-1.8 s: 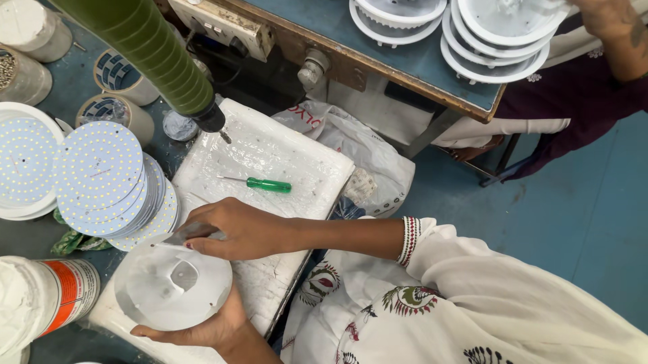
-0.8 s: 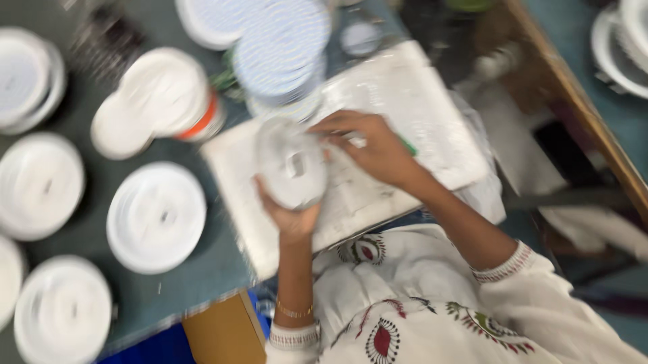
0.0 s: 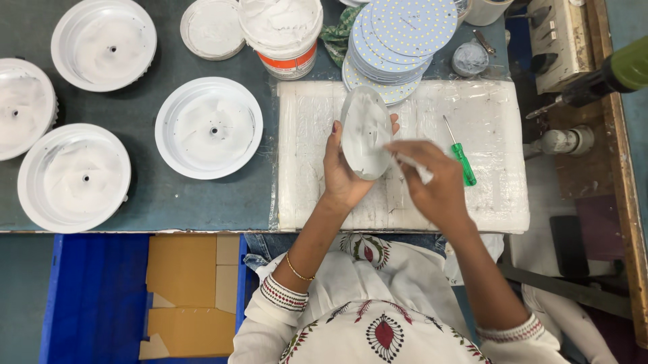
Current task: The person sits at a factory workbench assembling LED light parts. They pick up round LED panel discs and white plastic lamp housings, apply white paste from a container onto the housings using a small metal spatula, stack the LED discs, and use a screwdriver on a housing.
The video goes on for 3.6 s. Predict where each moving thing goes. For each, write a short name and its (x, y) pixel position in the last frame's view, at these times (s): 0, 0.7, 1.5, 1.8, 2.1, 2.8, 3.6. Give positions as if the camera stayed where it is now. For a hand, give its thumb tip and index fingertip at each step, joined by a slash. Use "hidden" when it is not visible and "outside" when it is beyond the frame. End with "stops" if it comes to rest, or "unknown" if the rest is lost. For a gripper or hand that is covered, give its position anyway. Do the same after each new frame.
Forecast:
round LED panel disc: (366, 132) (368, 136) (371, 131) (375, 135) (366, 129) (313, 112) (219, 118)
small metal spatula: (407, 162) (389, 111) (376, 169) (412, 119) (405, 162) (446, 134) (448, 133)
left hand: (330, 126)/(372, 105) (340, 131)/(372, 116) (339, 127)/(379, 117) (337, 122)/(378, 108) (325, 119)/(376, 99) (260, 120)/(302, 80) (240, 133)/(213, 104)
right hand: (404, 165)/(389, 146) (392, 119)/(384, 99) (377, 163)/(367, 145) (411, 127)/(397, 105) (408, 159)/(392, 139) (445, 140)/(440, 121) (439, 131)/(440, 119)

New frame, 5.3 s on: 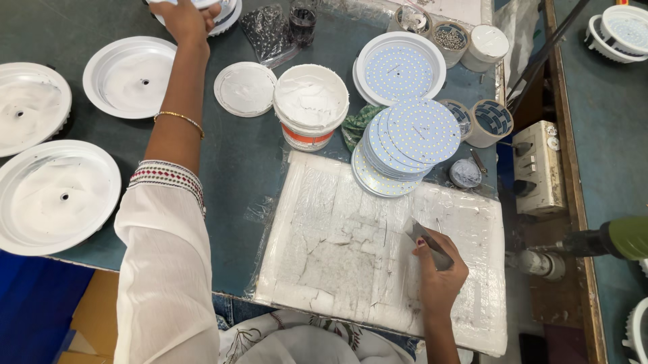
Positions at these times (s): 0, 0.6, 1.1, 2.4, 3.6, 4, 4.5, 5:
white round lamp housing: (184, 4) (197, 15) hidden hidden hidden hidden hidden hidden
left hand: outside outside (199, 106)/(151, 70) (313, 243)/(276, 199) (313, 237)/(327, 213) (309, 243)/(322, 222) (307, 237)/(315, 220) (8, 243)/outside

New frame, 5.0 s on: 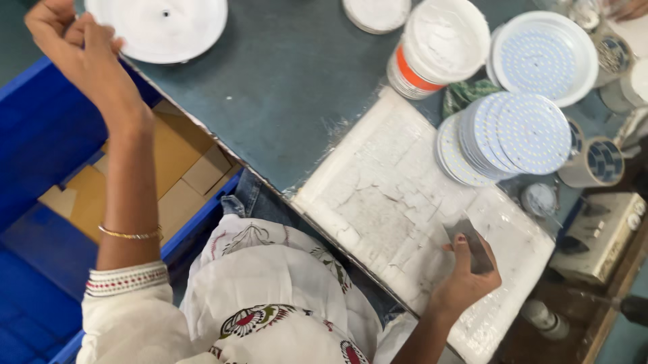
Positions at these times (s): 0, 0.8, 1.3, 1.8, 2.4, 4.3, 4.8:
small metal spatula: (470, 244) (458, 245) (453, 250) (451, 248) (456, 250) (487, 146) (440, 22)
white round lamp housing: (157, 16) (157, 16) (294, 96) (291, 87) stops
left hand: (95, 29)/(73, 7) (178, 38)/(193, 39) (259, 64)/(264, 73) (304, 32)/outside (560, 183)/(587, 104) unknown
right hand: (460, 237)/(463, 231) (447, 240)/(454, 234) (445, 247)/(452, 237) (442, 243)/(448, 235) (445, 245)/(450, 236) (482, 158)/(489, 143) (448, 32)/(437, 24)

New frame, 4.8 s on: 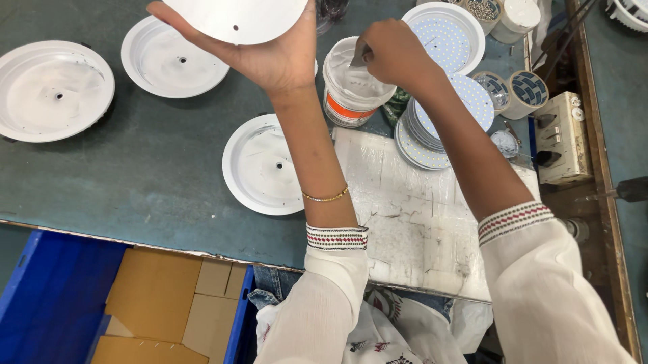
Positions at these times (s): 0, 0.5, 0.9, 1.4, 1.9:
small metal spatula: (361, 53) (369, 52) (386, 29) (414, 55) (584, 24)
round LED panel disc: hidden (240, 5) outside outside (434, 21)
right hand: (372, 57)/(360, 55) (375, 58)/(365, 48) (379, 36)/(377, 4) (417, 60)/(418, 47) (562, 23)/(554, 16)

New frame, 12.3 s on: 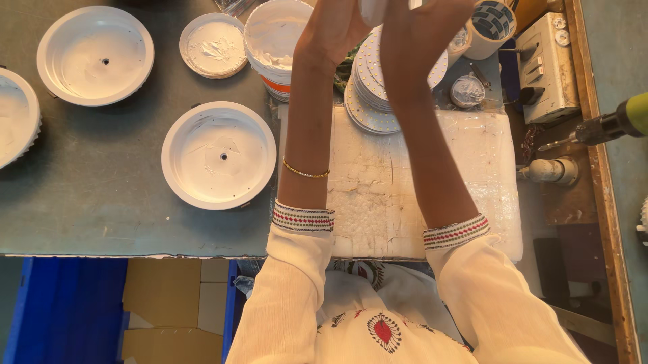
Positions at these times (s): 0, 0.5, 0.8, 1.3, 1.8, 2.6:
right hand: outside/(419, 6) outside outside outside outside outside

